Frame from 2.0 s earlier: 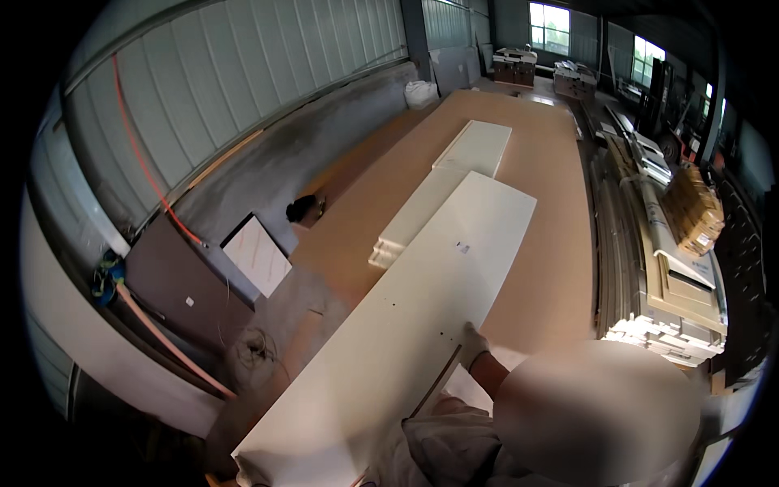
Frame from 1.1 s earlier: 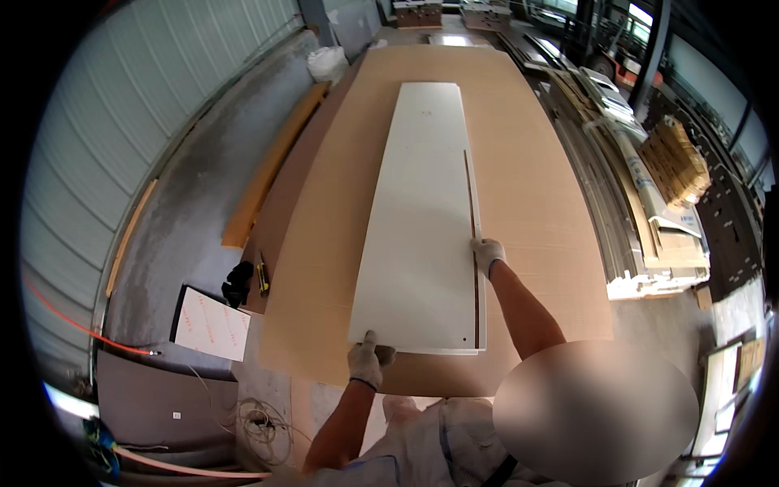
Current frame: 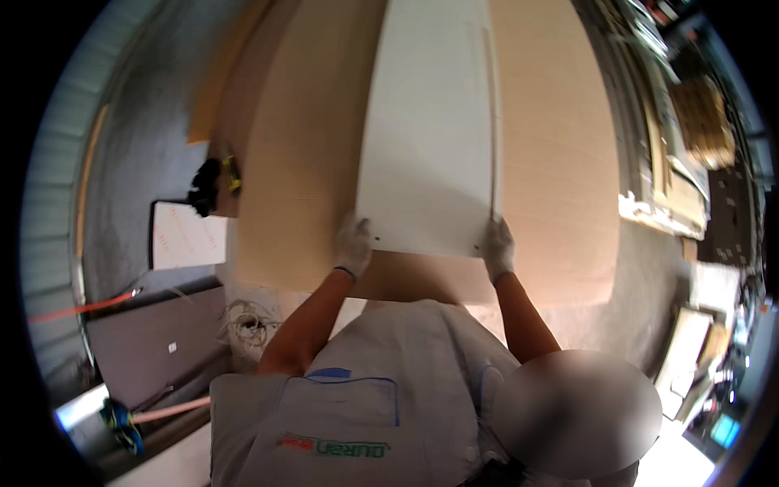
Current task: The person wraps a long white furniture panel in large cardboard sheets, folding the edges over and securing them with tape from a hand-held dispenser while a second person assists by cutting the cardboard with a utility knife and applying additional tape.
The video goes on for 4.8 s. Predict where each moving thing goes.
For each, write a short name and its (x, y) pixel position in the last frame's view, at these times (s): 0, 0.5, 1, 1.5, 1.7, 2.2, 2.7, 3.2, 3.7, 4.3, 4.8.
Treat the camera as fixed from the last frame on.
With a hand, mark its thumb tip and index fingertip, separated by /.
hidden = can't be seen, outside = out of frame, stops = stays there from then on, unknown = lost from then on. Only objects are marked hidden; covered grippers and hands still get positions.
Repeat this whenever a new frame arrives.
long white grooved panel: (432, 97) (432, 88) (433, 112) (433, 112) (433, 112) (433, 112) (433, 112) (433, 112) (433, 112) (433, 112) (439, 117)
black corner protector: hidden hidden (226, 200) (371, 260) (370, 253) (370, 248) (367, 247) stops
black corner protector: hidden hidden hidden hidden hidden hidden hidden hidden (229, 210) (492, 277) (483, 264)
left hand: (361, 223)/(357, 211) (327, 238)/(324, 231) (229, 206)/(229, 208) (356, 252)/(362, 248) (356, 233)/(363, 229) (366, 247)/(367, 231) (371, 246)/(372, 222) (225, 194)/(217, 193) (230, 210)/(232, 210) (379, 217)/(375, 200) (360, 213)/(354, 202)
right hand: (491, 220)/(487, 217) (508, 221)/(513, 219) (423, 247)/(438, 233) (360, 264)/(375, 266) (365, 251)/(375, 257) (373, 256)/(381, 258) (414, 263)/(416, 266) (378, 277)/(380, 279) (344, 284)/(352, 279) (496, 280)/(499, 281) (481, 266)/(477, 261)

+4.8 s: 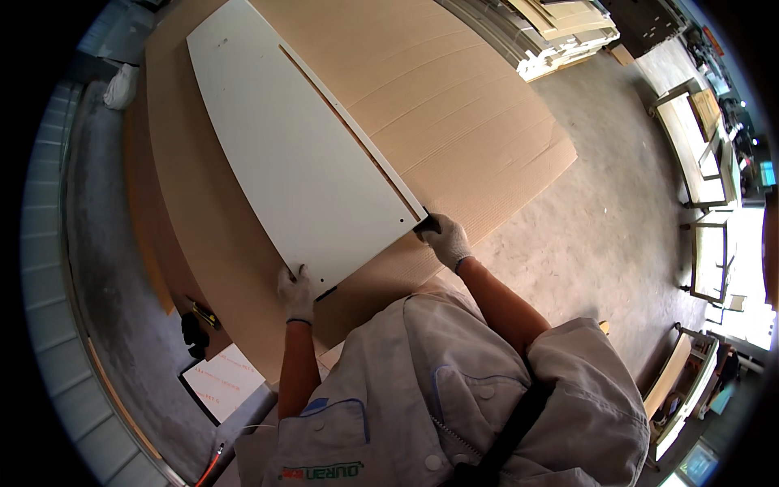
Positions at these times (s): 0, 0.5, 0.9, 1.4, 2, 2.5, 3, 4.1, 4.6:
black corner protector: hidden hidden hidden (206, 340) (253, 308) (302, 301) (311, 292) stops
left hand: (303, 268)/(295, 262) (288, 280)/(283, 277) (208, 353)/(204, 360) (213, 337)/(207, 335) (257, 314)/(256, 308) (321, 293)/(316, 280) (334, 290)/(320, 277) (223, 303)/(221, 303) (213, 336)/(213, 337)
right hand: (426, 229)/(422, 226) (429, 223)/(427, 218) (433, 227)/(440, 212) (347, 260)/(352, 241) (335, 293)/(336, 266) (321, 295)/(328, 288) (319, 285)/(326, 274) (346, 294)/(342, 274) (337, 306)/(332, 289)

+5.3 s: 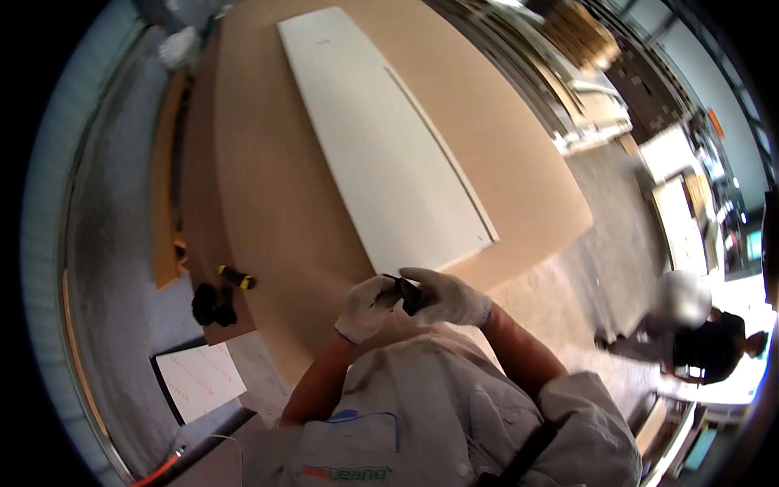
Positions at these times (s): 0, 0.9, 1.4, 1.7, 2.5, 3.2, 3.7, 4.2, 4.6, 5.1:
black corner protector: hidden (384, 284) (384, 284) (382, 284) (384, 287) (378, 284) (380, 281) (378, 285) (378, 286) (362, 291)
black corner protector: (408, 293) (501, 238) (499, 238) (495, 234) (484, 237) (478, 225) (476, 231) stops
left hand: (396, 293)/(397, 291) (392, 288)/(381, 283) (393, 289)/(384, 284) (390, 288)/(380, 283) (403, 297)/(364, 264) (398, 288)/(373, 266) (390, 286)/(357, 256) (392, 290)/(363, 261) (396, 292)/(372, 268) (384, 293)/(362, 274)
right hand: (414, 322)/(404, 274) (492, 250)/(499, 238) (490, 249)/(498, 235) (486, 246)/(493, 238) (481, 243)/(489, 212) (472, 238)/(480, 215) (471, 236)/(477, 226) (475, 241)/(481, 232) (477, 242)/(482, 231) (478, 235)/(481, 224)

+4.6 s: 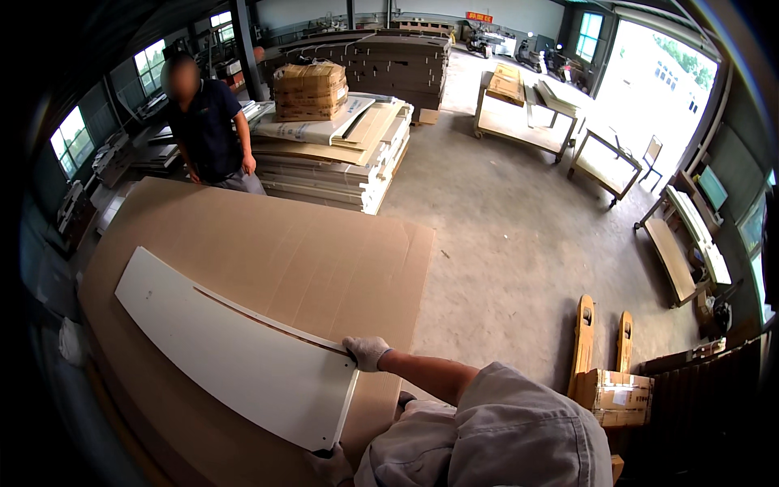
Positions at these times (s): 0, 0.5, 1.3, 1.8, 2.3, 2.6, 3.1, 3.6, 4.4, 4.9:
black corner protector: hidden hidden (320, 466) (317, 468) (309, 471) outside outside outside outside outside
black corner protector: (323, 453) (319, 463) (312, 481) (318, 486) (309, 484) outside outside outside outside outside
black corner protector: (349, 353) (349, 352) (362, 348) (383, 312) (315, 456) outside outside outside outside outside
left hand: (337, 447)/(308, 445) (332, 453)/(309, 452) (319, 472)/(299, 480) (322, 475)/outside (318, 470)/(283, 477) outside outside outside outside outside
right hand: (354, 360)/(350, 347) (351, 353)/(346, 343) (359, 363)/(351, 335) (381, 310)/(381, 308) (306, 449)/(293, 452) outside outside outside outside outside

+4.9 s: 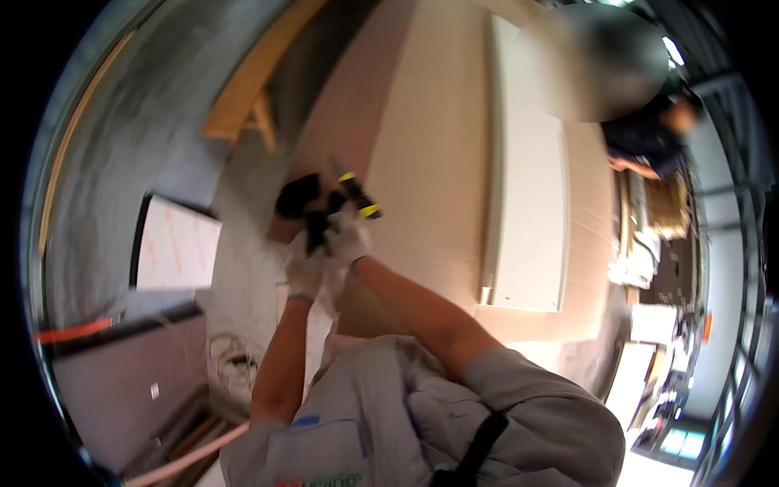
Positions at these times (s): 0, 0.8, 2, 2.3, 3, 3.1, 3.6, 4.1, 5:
large cardboard sheet: (456, 158) (472, 158) (602, 206) (584, 204) (582, 191) (580, 185) (477, 137) (458, 137) (465, 132)
left hand: (319, 248)/(311, 235) (379, 284)/(385, 278) (565, 315)/(565, 308) (439, 304)/(450, 283) (412, 287)/(438, 277) (399, 281)/(425, 273) (346, 267)/(374, 261) (342, 266)/(335, 260) (389, 212)/(402, 215)
right hand: (330, 231)/(335, 220) (491, 296)/(494, 290) (525, 292)/(540, 280) (544, 285)/(541, 291) (546, 286)/(542, 297) (546, 287)/(542, 295) (545, 287)/(541, 294) (543, 285)/(539, 288) (545, 288)/(542, 296)

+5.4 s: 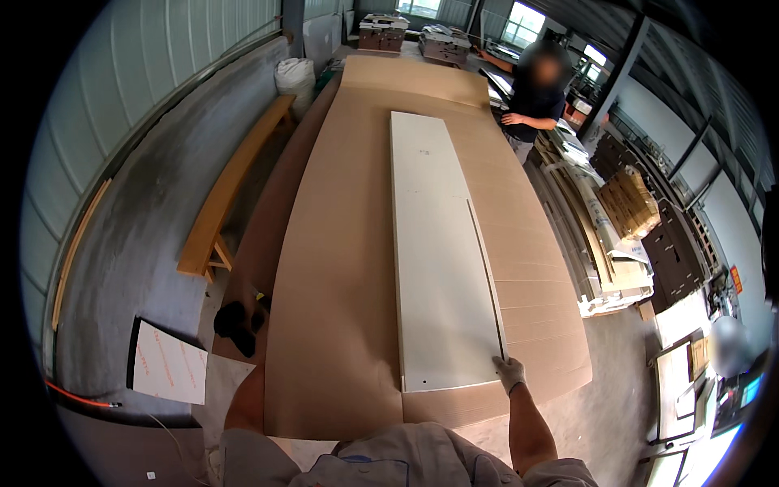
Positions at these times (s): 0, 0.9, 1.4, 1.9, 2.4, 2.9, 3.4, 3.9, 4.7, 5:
large cardboard sheet: (371, 231) (370, 234) (373, 234) (374, 237) (372, 237) (371, 235) (369, 235) (374, 227) (548, 277) (563, 279)
left hand: (285, 324)/(295, 327) (272, 328)/(278, 334) (277, 331)/(280, 334) (276, 330)/(280, 334) (274, 331)/(278, 335) (273, 330)/(277, 332) (270, 329)/(274, 331) (270, 323)/(272, 328) (377, 297)/(366, 297) (482, 303)/(470, 302)

